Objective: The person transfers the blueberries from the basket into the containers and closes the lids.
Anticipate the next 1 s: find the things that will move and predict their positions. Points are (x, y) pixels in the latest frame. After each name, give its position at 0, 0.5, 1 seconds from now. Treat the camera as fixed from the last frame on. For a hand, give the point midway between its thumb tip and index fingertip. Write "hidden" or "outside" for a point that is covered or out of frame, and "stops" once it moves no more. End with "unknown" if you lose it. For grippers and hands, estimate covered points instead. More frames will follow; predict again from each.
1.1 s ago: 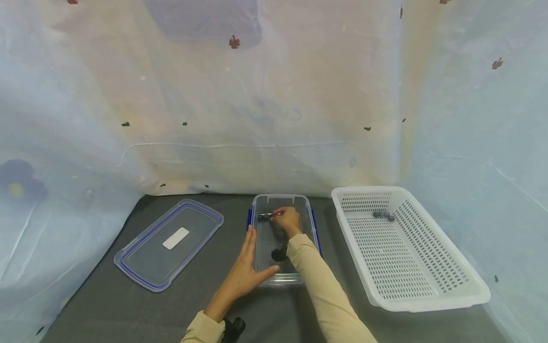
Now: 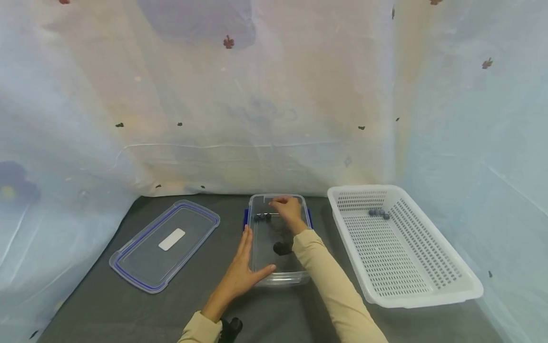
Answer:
right hand: (268, 203) (279, 187) (295, 181)

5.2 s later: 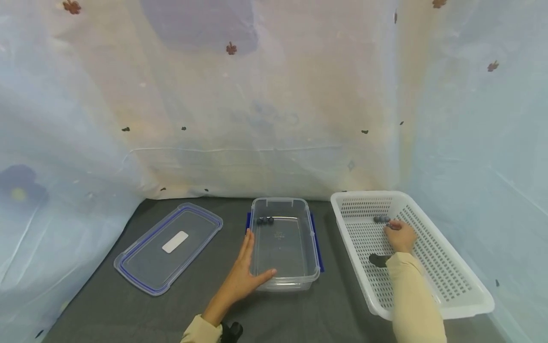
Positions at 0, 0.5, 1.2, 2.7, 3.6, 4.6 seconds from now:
blueberry: (391, 225) (392, 218) (392, 196) (317, 179) (275, 194) (264, 212)
right hand: (387, 228) (390, 219) (391, 196) (315, 180) (272, 195) (262, 212)

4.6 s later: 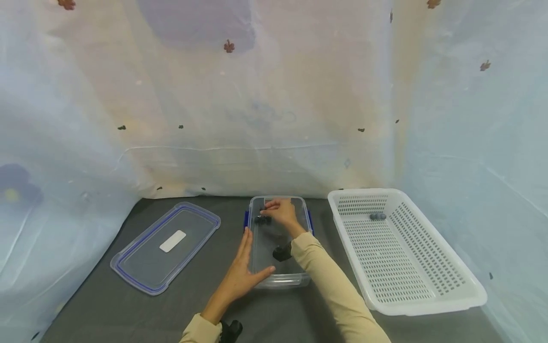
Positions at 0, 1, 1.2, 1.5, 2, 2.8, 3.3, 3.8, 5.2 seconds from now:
blueberry: (262, 211) (263, 221) (263, 221) (262, 221) stops
right hand: (259, 211) (261, 224) (261, 224) (260, 221) (261, 208) (284, 182) (312, 173) (349, 176) (380, 205)

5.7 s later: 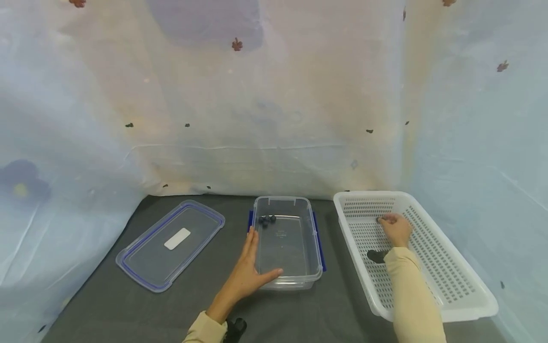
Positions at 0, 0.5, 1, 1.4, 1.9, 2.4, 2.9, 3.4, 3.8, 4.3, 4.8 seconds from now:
blueberry: (378, 219) (378, 218) (379, 220) (379, 216) (384, 204) (383, 188) (372, 179) (344, 176) (324, 181) (300, 186) (285, 192)
right hand: (382, 220) (379, 221) (378, 224) (379, 220) (383, 205) (382, 189) (369, 180) (341, 178) (320, 182) (296, 188) (279, 193)

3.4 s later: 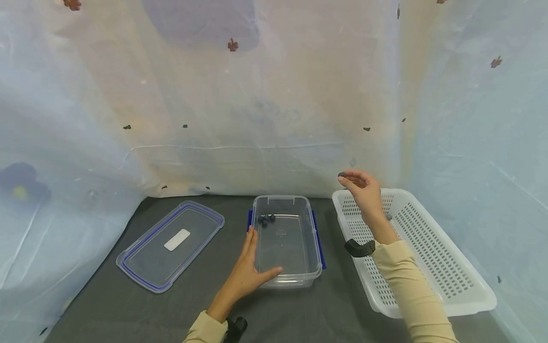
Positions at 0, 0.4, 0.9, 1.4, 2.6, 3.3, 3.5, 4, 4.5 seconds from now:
blueberry: (341, 174) (321, 179) (298, 185) (283, 191) (272, 212) (273, 219) (273, 220) (275, 225) (275, 225)
right hand: (339, 176) (318, 181) (294, 187) (278, 192) (268, 211) (268, 222) (269, 223) (268, 216) (269, 199)

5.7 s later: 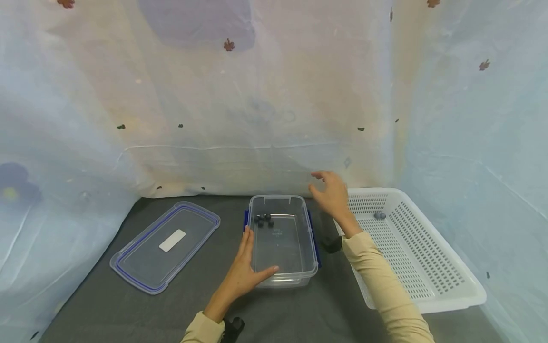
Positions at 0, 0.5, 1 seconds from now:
right hand: (308, 179) (339, 179) (359, 186)

